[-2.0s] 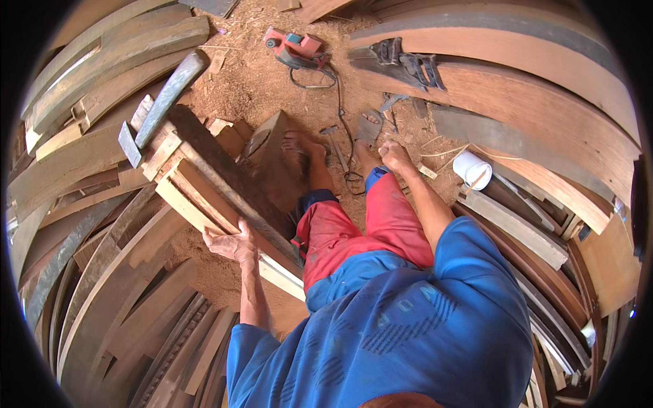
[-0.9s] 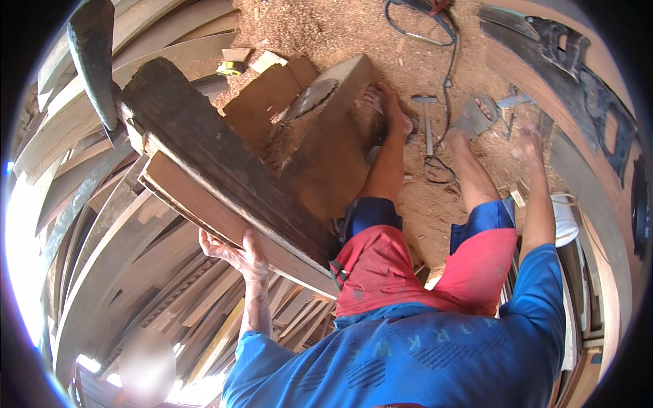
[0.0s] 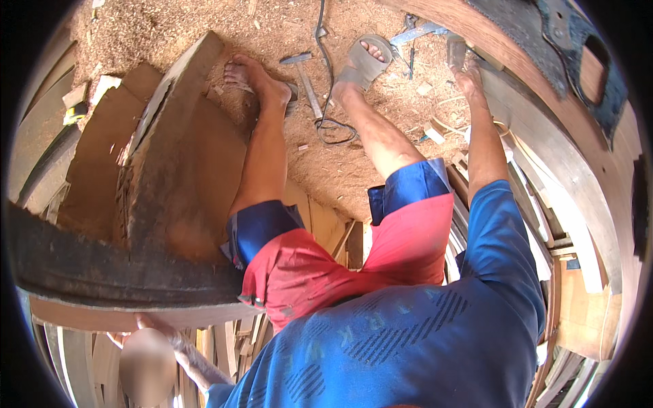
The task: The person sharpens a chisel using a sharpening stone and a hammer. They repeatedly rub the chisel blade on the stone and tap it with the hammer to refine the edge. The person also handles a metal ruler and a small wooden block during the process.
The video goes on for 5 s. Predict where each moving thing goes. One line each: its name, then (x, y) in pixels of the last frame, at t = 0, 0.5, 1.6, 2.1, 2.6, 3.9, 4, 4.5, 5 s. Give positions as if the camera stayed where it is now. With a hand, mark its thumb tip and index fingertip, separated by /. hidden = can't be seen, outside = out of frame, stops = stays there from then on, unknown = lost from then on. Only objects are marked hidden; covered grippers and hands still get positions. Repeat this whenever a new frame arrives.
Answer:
small dark rectangular wooden block: (456, 51) (435, 74) stops
grey square wooden board: hidden hidden (484, 57) (452, 77) (406, 111) (32, 283) (31, 282) (30, 273) (27, 264)
left hand: (130, 305)/(105, 319) (129, 295)/(105, 309) (125, 316)/(105, 317) (127, 298)/(106, 307) (140, 276)/(106, 303) (156, 305)/(109, 312) (154, 305)/(108, 311) (153, 307)/(108, 310) (163, 302)/(154, 270)
right hand: (450, 66)/(469, 61) (454, 53)/(450, 52) (464, 38)/(457, 36) (454, 84)/(448, 87) (423, 110)/(410, 108) unknown

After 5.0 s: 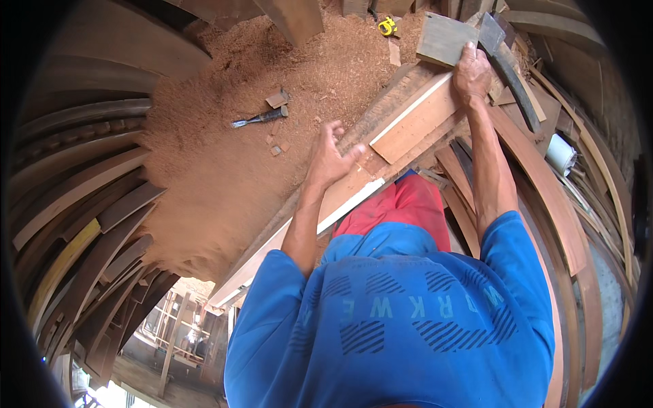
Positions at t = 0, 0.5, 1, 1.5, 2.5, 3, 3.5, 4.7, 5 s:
small dark rectangular wooden block: (418, 191) (418, 191) (418, 191) (418, 191) (407, 190) (442, 184) (438, 180) (389, 171) (381, 159)
grey square wooden board: (447, 40) (459, 42) (455, 104) stops
left hand: (366, 150)/(341, 126) (358, 144)/(355, 138) (341, 137)/(331, 125) (323, 132)/(315, 125) (344, 137)/(329, 128) (327, 125)/(318, 118) (353, 127)/(339, 115) (376, 170)/(379, 164) (368, 158)/(371, 144)
right hand: (468, 43)/(468, 54) (472, 44)/(467, 50) (447, 119)/(460, 112) (420, 190)/(417, 190) (415, 184)/(410, 184) (450, 198)/(453, 179) (446, 204)/(455, 188) (400, 195)/(410, 180) (391, 186)/(396, 174)

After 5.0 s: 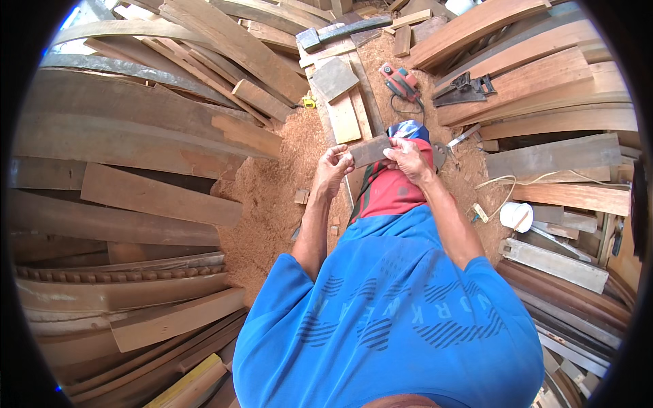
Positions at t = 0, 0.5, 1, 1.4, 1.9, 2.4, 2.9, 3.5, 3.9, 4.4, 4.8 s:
left hand: (351, 154)/(349, 149) (342, 158)/(338, 152) (345, 154)/(338, 151) (345, 157)/(341, 159) (345, 159)/(343, 161) (346, 157)/(343, 157) (340, 159)/(337, 152) (347, 162)/(337, 148) (346, 161)/(340, 155) stops
right hand: (386, 152)/(383, 145) (382, 148)/(381, 145) (372, 148)/(379, 150) (370, 150)/(379, 150) (374, 151)/(377, 148) (374, 149)/(376, 146) (385, 161)/(376, 151) (380, 159)/(377, 143) (378, 155)/(376, 141) stops

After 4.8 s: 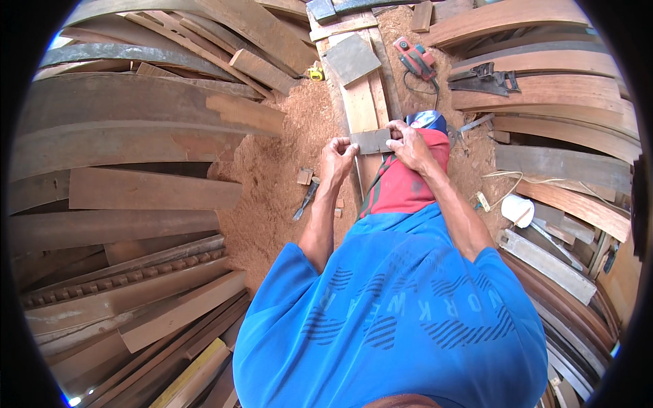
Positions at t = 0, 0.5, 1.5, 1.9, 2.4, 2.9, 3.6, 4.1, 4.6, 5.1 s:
right hand: (390, 143)/(388, 128) (390, 143)/(387, 129) (387, 133)/(392, 124) (385, 129)/(390, 123) (384, 129)/(391, 124) (378, 139)/(394, 128) (380, 148)/(392, 136) (378, 143)/(393, 133) (388, 130)/(401, 119) (392, 75)/(401, 60)

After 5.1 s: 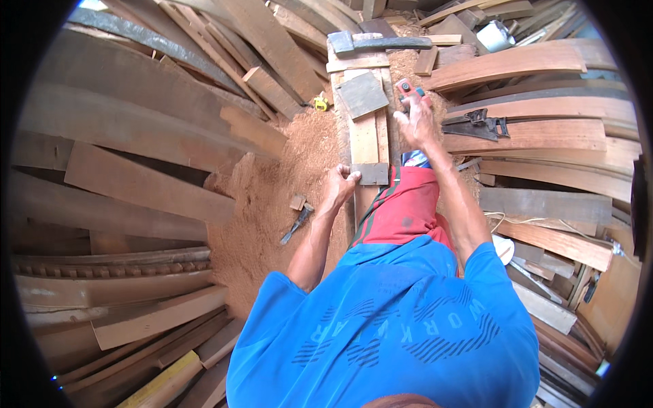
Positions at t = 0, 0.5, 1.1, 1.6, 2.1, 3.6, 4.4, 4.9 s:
small dark rectangular wooden block: (370, 173) (371, 182) (370, 184) (369, 171) (363, 163) (377, 167) (410, 198) (371, 168)
dark-handled hatchet hammer: (375, 44) (375, 44) (373, 44) (426, 165) (405, 199) (410, 186) (438, 211) (407, 182)
left hand: (357, 174)/(351, 176) (358, 183)/(353, 182) (357, 184)/(350, 182) (356, 172)/(349, 174) (352, 164)/(352, 165) (359, 169)/(359, 166) (352, 192)/(350, 170) (352, 172)/(348, 166)
right hand: (396, 114)/(406, 101) (406, 58)/(402, 37) (409, 56)/(406, 48) (403, 165)/(407, 145) (388, 176)/(391, 164) (393, 162)/(397, 155) (427, 198)/(426, 186) (389, 168)/(395, 162)

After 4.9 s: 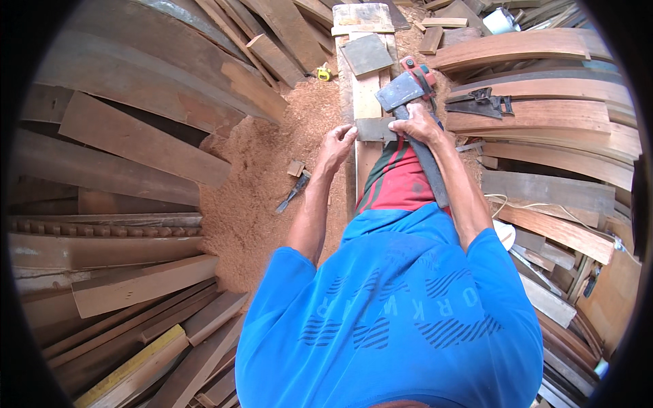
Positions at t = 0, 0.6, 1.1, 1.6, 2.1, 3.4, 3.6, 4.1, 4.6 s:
dark-handled hatchet hammer: (414, 131) (405, 120) (417, 152) (417, 150) (417, 153) (419, 153) (416, 148) (415, 148) (451, 144)
right hand: (394, 127)/(400, 123) (396, 127)/(404, 113) (400, 146)/(403, 139) (399, 147)/(403, 138) (399, 149)/(403, 140) (397, 147)/(400, 137) (401, 146)/(403, 135) (400, 145)/(402, 133) (435, 144)/(434, 143)

